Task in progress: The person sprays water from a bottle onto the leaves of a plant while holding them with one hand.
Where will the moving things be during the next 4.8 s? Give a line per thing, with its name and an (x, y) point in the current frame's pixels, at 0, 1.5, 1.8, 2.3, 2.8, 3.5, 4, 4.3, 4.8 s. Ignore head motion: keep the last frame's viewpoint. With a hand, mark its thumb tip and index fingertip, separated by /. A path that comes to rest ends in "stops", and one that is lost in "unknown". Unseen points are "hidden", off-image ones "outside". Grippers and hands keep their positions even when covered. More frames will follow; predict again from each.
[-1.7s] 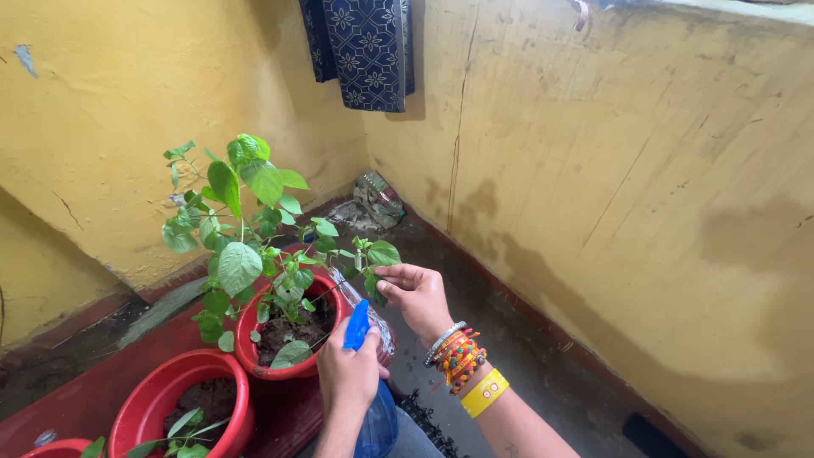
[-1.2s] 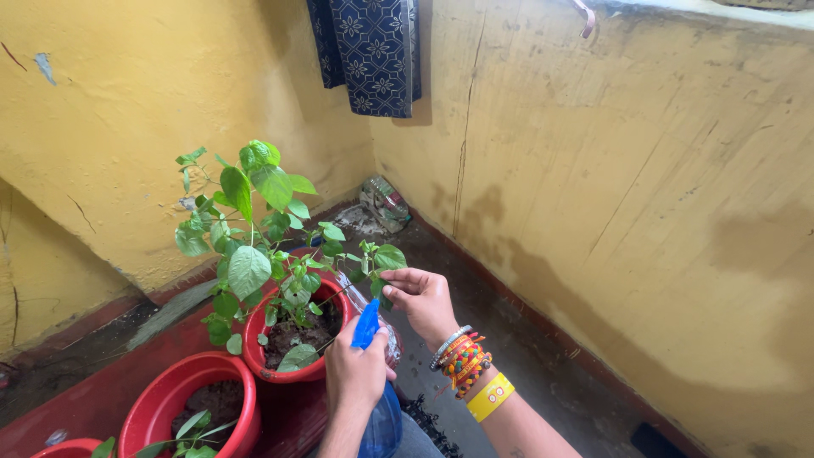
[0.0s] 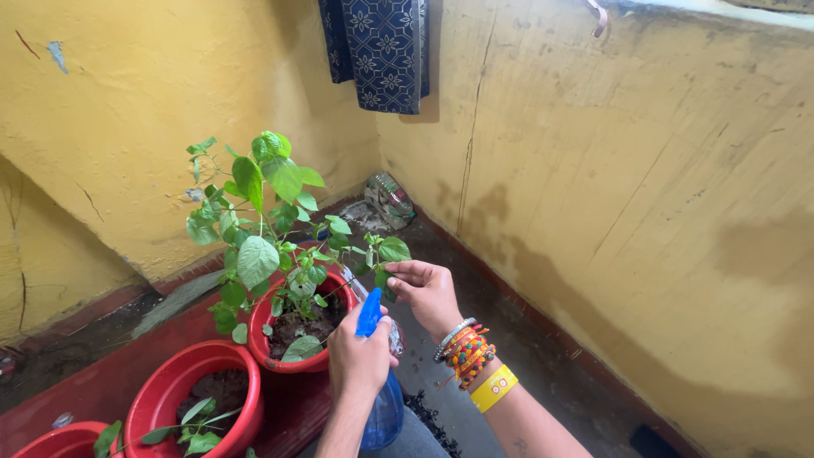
right hand: (390, 280)/(386, 268) (386, 268)/(380, 261) (385, 267)/(379, 263) (388, 269)/(381, 263) (388, 268)/(381, 263) (390, 266)/(382, 261) (390, 265)/(381, 259) (389, 263)/(380, 258) (385, 264)/(387, 252)

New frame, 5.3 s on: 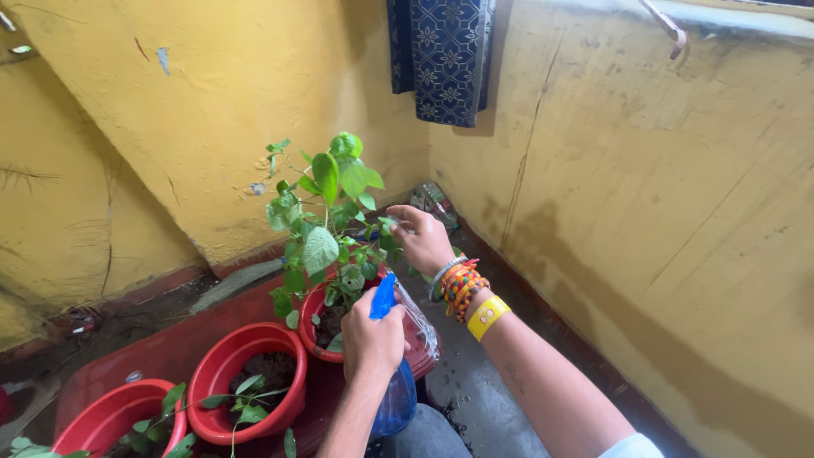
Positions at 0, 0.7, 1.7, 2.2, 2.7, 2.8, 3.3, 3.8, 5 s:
blue spray bottle: (397, 378) (385, 364) (394, 361) stops
left hand: (398, 303)/(400, 302) (388, 281)/(387, 288) (391, 275)/(393, 292) (394, 271)/(395, 286) (398, 272)/(398, 283) (398, 272)/(397, 284) (396, 272)/(397, 288) stops
right hand: (392, 228)/(390, 211) (384, 214)/(385, 210) (409, 206)/(388, 226) stops

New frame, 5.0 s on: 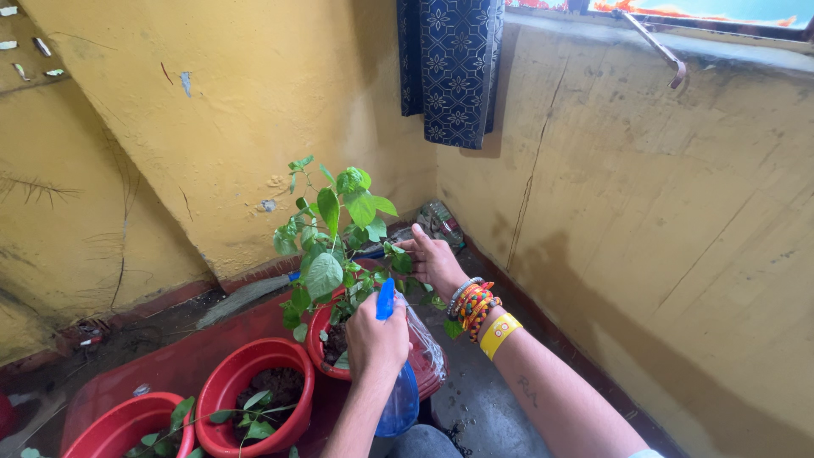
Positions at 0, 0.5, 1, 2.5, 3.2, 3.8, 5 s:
blue spray bottle: (399, 380) (398, 381) (399, 380) (392, 394) (388, 393) (364, 402) (298, 454)
left hand: (399, 295)/(400, 309) (397, 297)/(398, 308) (399, 295)/(399, 307) (395, 310)/(396, 323) (385, 312)/(384, 313) (354, 313)/(343, 315) (314, 400)/(277, 382)
right hand: (417, 227)/(395, 248) (416, 228)/(395, 247) (416, 227)/(394, 248) (416, 228)/(395, 248) (413, 235)/(397, 251) (373, 274)/(367, 255) (277, 452)/(290, 382)

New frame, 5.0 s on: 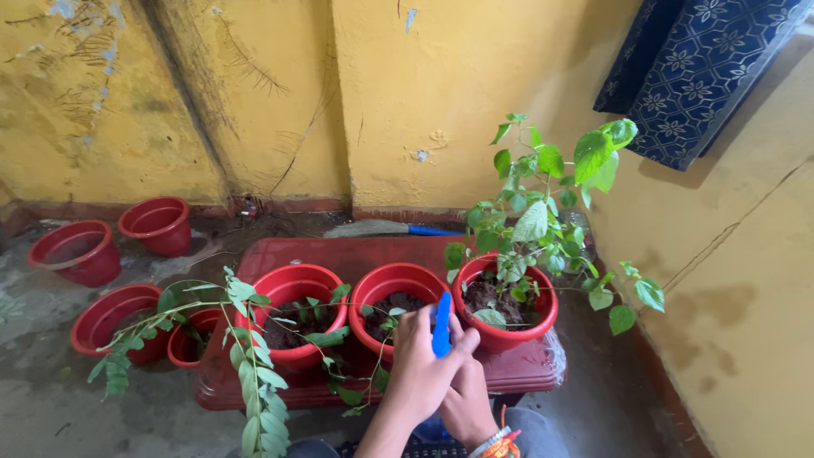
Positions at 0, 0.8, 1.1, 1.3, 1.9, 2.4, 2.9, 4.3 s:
blue spray bottle: (439, 375) (439, 392) (450, 389) (448, 379) (429, 366) (433, 371) (436, 380) (445, 394)
left hand: (472, 337)/(436, 307) (394, 378)/(397, 366) (404, 354)/(400, 318) (412, 317)/(401, 281) (417, 290)/(415, 281) (416, 303)/(421, 288) (412, 306)/(418, 294) (404, 318)/(412, 297)
right hand: (422, 365)/(444, 312) (432, 386)/(431, 330) (438, 391)/(435, 337) (431, 376)/(430, 326) (418, 367)/(413, 321) (420, 364)/(414, 322) (421, 366)/(420, 325) (422, 377)/(413, 357)

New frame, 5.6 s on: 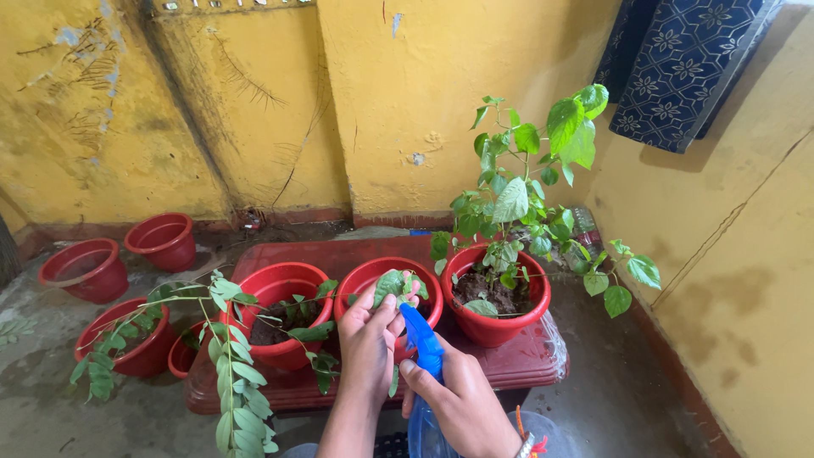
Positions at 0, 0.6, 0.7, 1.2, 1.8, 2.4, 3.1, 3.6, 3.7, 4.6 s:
left hand: (390, 296)/(400, 275) (389, 297)/(394, 273) (388, 298)/(395, 274) (386, 300)/(393, 275) (386, 302)/(393, 277) (396, 304)/(391, 273) (398, 306)/(386, 273) (386, 299)/(378, 282) stops

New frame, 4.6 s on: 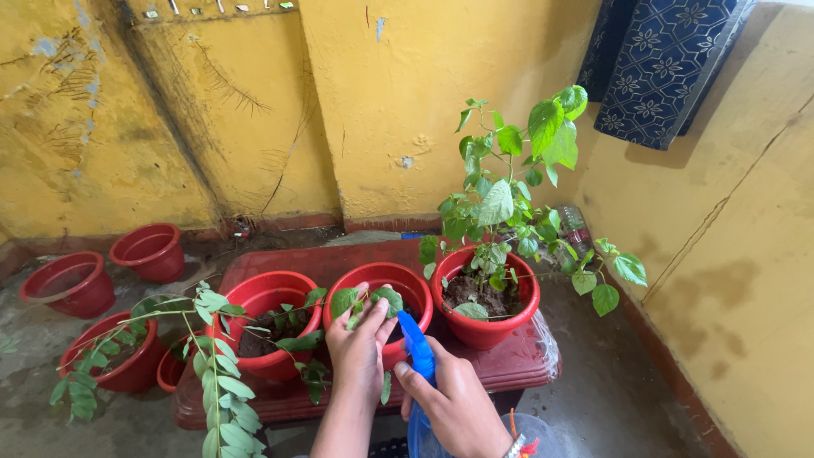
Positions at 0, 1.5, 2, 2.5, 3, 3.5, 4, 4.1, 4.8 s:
blue spray bottle: (424, 388) (425, 384) (427, 385) (425, 387) (426, 383) (425, 384) (424, 385) (425, 385) (434, 375)
left hand: (381, 304)/(369, 285) (394, 309)/(379, 280) stops
right hand: (400, 366)/(398, 346) (403, 361)/(404, 356) (405, 361)/(409, 360) (403, 364)/(405, 357) (404, 364)/(411, 336) (400, 361)/(405, 350) (400, 364)/(404, 351) (401, 362)/(406, 349) (415, 340)/(411, 327)

